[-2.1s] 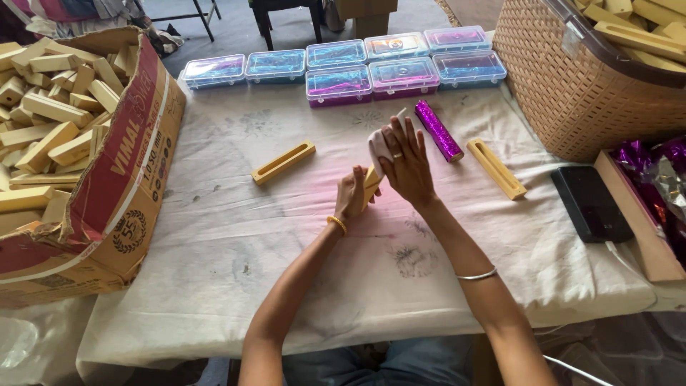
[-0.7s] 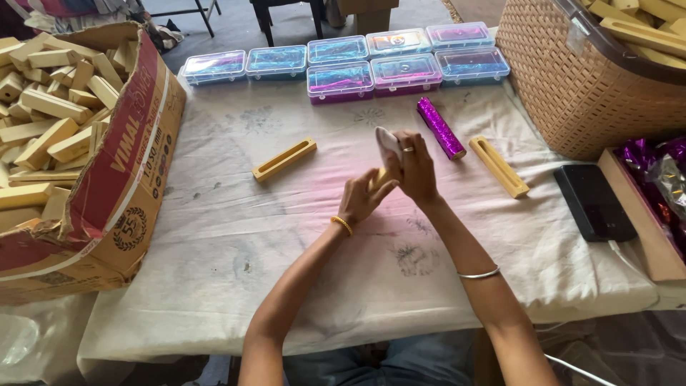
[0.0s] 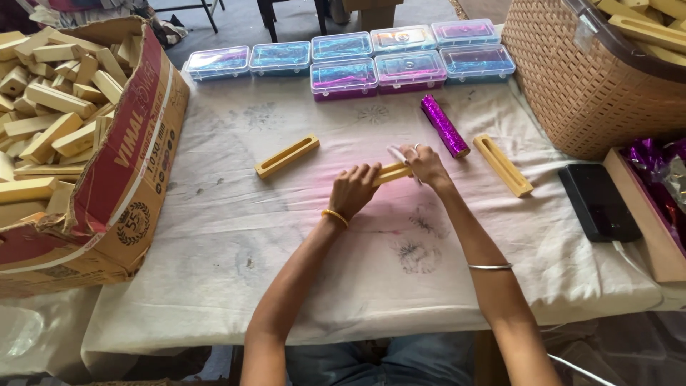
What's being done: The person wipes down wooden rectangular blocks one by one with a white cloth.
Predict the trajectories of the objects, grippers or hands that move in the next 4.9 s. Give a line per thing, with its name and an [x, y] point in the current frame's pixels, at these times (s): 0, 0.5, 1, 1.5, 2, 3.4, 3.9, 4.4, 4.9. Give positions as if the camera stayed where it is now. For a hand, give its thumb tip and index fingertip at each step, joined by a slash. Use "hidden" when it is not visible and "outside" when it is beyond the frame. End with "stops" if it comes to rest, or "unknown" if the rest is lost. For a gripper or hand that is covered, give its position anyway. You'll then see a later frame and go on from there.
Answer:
white cloth: [403, 160] [390, 157] [393, 155] [359, 164] [398, 157] [394, 157] [403, 153] [417, 147] [384, 152]
slotted wooden block with dark streak: [388, 174] [381, 168] [379, 164] [382, 161] [384, 165] [386, 167] [390, 165] [396, 161] [383, 155]
left hand: [381, 180]/[376, 164] [378, 174]/[361, 142] [375, 175]/[354, 140] [367, 169]/[346, 138] [379, 179]/[367, 145] [381, 181]/[372, 147] [380, 179]/[378, 160] [377, 180]/[383, 168] [362, 155]/[362, 159]
right hand: [403, 148]/[407, 165] [391, 149]/[396, 153] [390, 157]/[395, 151] [364, 166]/[353, 153] [394, 156]/[398, 150] [382, 164]/[390, 157] [397, 156]/[402, 148] [421, 142]/[421, 139] [388, 157]/[379, 144]

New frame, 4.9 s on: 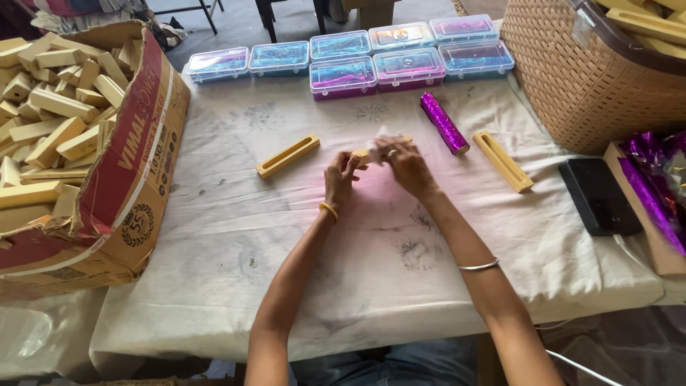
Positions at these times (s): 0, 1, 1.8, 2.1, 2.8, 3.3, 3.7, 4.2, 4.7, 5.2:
white cloth: [379, 149] [369, 175] [380, 184] [382, 178] [379, 169] [371, 174] [375, 172] [413, 136] [373, 170] [374, 149]
slotted wooden block with dark streak: [378, 152] [357, 166] [371, 177] [377, 179] [394, 171] [397, 172] [361, 166] [367, 156] [330, 153] [368, 173]
left hand: [358, 153]/[359, 157] [331, 141]/[337, 149] [350, 151]/[354, 152] [360, 152]/[356, 154] [363, 153]/[362, 164] [360, 152]/[363, 160] [324, 144]/[335, 163] [328, 151]/[346, 152] [332, 147]/[334, 148] [375, 177]/[372, 179]
right hand: [384, 154]/[374, 142] [356, 192]/[369, 170] [365, 197]/[363, 192] [367, 192]/[368, 187] [379, 158]/[388, 161] [370, 166]/[376, 165] [371, 174]/[377, 154] [399, 137]/[399, 145] [365, 176]/[364, 164] [364, 170]/[358, 145]

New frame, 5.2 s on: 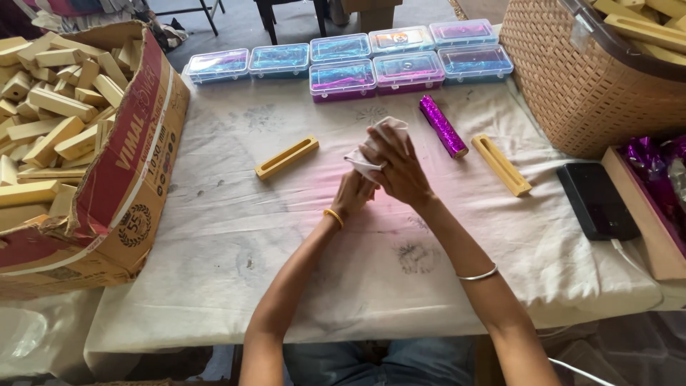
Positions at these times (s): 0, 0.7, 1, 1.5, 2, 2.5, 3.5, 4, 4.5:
white cloth: [377, 147] [395, 148] [394, 157] [481, 129] [493, 145] stops
slotted wooden block with dark streak: [371, 172] [388, 171] [383, 170] [383, 174] [373, 180] [403, 146] [368, 164] stops
slotted wooden block: [287, 158] [287, 158] [287, 158] [287, 158] [287, 158] [352, 167] [367, 173] stops
left hand: [377, 176]/[375, 178] [372, 175]/[389, 157] [366, 172]/[386, 159] [382, 185]/[387, 162] [303, 150]/[282, 136] [347, 171]/[345, 160] [340, 163]/[334, 148] [337, 171]/[333, 155] [335, 175]/[335, 156]
right hand: [367, 168]/[361, 143] [403, 138]/[402, 151] [404, 135]/[393, 159] [471, 120]/[472, 105] [374, 191]/[378, 173] [399, 158]/[411, 137] [376, 178]/[378, 150] [378, 178]/[380, 156] [385, 179]/[385, 156]

